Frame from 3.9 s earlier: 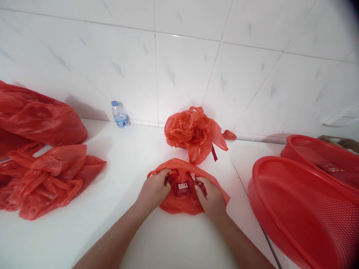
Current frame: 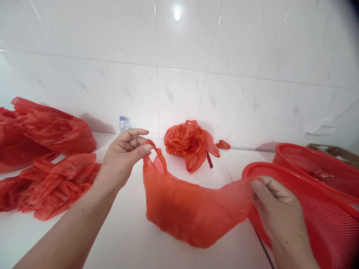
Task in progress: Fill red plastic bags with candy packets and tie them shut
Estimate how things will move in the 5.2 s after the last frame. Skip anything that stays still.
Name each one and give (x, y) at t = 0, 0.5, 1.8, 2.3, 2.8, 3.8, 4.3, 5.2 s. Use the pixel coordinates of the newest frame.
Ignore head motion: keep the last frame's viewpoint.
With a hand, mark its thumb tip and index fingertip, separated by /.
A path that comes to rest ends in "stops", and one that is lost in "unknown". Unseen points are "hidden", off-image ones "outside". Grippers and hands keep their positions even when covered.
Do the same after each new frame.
red plastic bag: (190, 209) (186, 210) (185, 196) (183, 202) (183, 202) (192, 199) (196, 191) (175, 195)
left hand: (152, 146)/(147, 132) (132, 185)/(132, 158) (176, 174)/(175, 180) (182, 181)/(182, 177) (175, 174)/(182, 174) (183, 191)/(186, 194) (201, 218)/(199, 218) (161, 180)/(167, 176)
right hand: (253, 181)/(254, 188) (246, 198)/(249, 181) (194, 167)/(185, 175) (181, 179)/(183, 183) (187, 174)/(180, 181) (196, 168)/(193, 167) (204, 170)/(201, 170) (199, 174)/(198, 172)

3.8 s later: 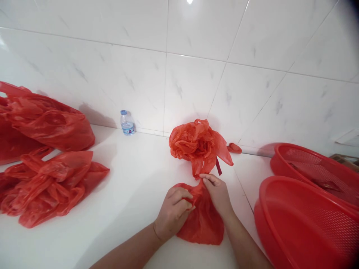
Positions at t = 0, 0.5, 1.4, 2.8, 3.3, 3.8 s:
red plastic bag: (200, 217) (204, 205) (179, 210) (98, 152) stops
left hand: (190, 206)/(193, 211) (213, 247)/(211, 248) (165, 190)/(171, 185) (155, 179)/(153, 168) (189, 186)/(190, 174) (185, 187)/(189, 177)
right hand: (205, 178)/(201, 175) (213, 178)/(209, 177) (207, 183)/(206, 179) (206, 184)/(201, 183) (210, 175)/(207, 172) (200, 141)/(194, 128)

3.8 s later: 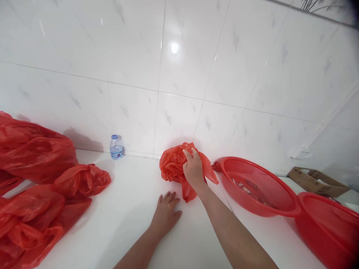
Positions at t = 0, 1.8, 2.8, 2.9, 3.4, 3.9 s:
red plastic bag: hidden (191, 212) (191, 228) (190, 226) (188, 215) (183, 213)
left hand: (177, 212)/(180, 200) (176, 209)/(171, 213) (175, 232)/(179, 221) (175, 232)/(180, 220) (164, 207)/(179, 208) (169, 207)/(167, 209)
right hand: (188, 162)/(183, 151) (212, 216)/(207, 211) (208, 182)/(209, 180) (209, 181)/(209, 179) (221, 206)/(219, 203) (190, 223)/(191, 225)

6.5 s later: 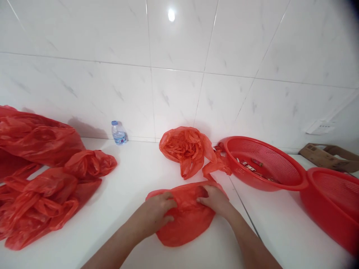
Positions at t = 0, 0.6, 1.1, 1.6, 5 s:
red plastic bag: (184, 214) (179, 208) (184, 203) (188, 198) (182, 214)
left hand: (169, 215)/(177, 209) (159, 190)/(162, 190) (160, 191)/(163, 190) (157, 194)/(162, 189) (163, 194)/(162, 185)
right hand: (199, 199)/(199, 192) (208, 200)/(200, 190) unknown

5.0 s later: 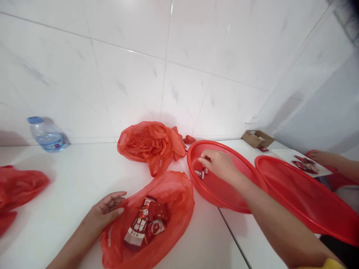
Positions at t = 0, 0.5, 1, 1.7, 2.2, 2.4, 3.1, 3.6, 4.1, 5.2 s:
red plastic bag: (151, 220) (154, 211) (153, 213) (147, 227) (152, 220) (152, 218) (145, 222) (151, 221) (153, 225) (169, 234)
red plastic colander basket: (225, 176) (225, 176) (225, 176) (225, 176) (225, 176) (225, 176) (225, 176) (220, 177) (222, 169) (222, 169)
dark red candy packet with checkered ends: (201, 173) (201, 173) (184, 180) (159, 191) (168, 239) (168, 239) (168, 239) (168, 239) (168, 239) hidden
small pink and gold candy packets: hidden hidden hidden (206, 180) (202, 179) (197, 185) (159, 229) (159, 229) (159, 229) hidden
left hand: (125, 207)/(125, 195) (125, 207)/(125, 195) (125, 208)/(126, 196) (126, 210)/(126, 195) (126, 209)/(126, 195) (125, 208)/(126, 195) (125, 209)/(124, 195) (127, 209)/(126, 195) (113, 226)/(109, 211) (111, 191)/(96, 156)

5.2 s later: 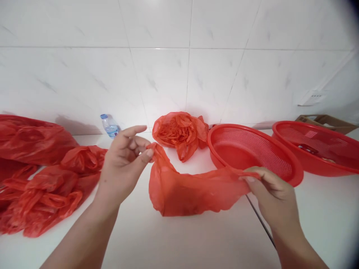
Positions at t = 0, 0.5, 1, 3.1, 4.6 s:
red plastic bag: (192, 191) (193, 195) (184, 194) (183, 200) (183, 205)
left hand: (151, 152)/(141, 128) (142, 188)/(133, 155) (175, 195)/(174, 172) unknown
right hand: (252, 178)/(249, 177) (245, 213)/(240, 176) (196, 192)/(193, 170) (181, 173)/(184, 184) (184, 183)/(182, 180)

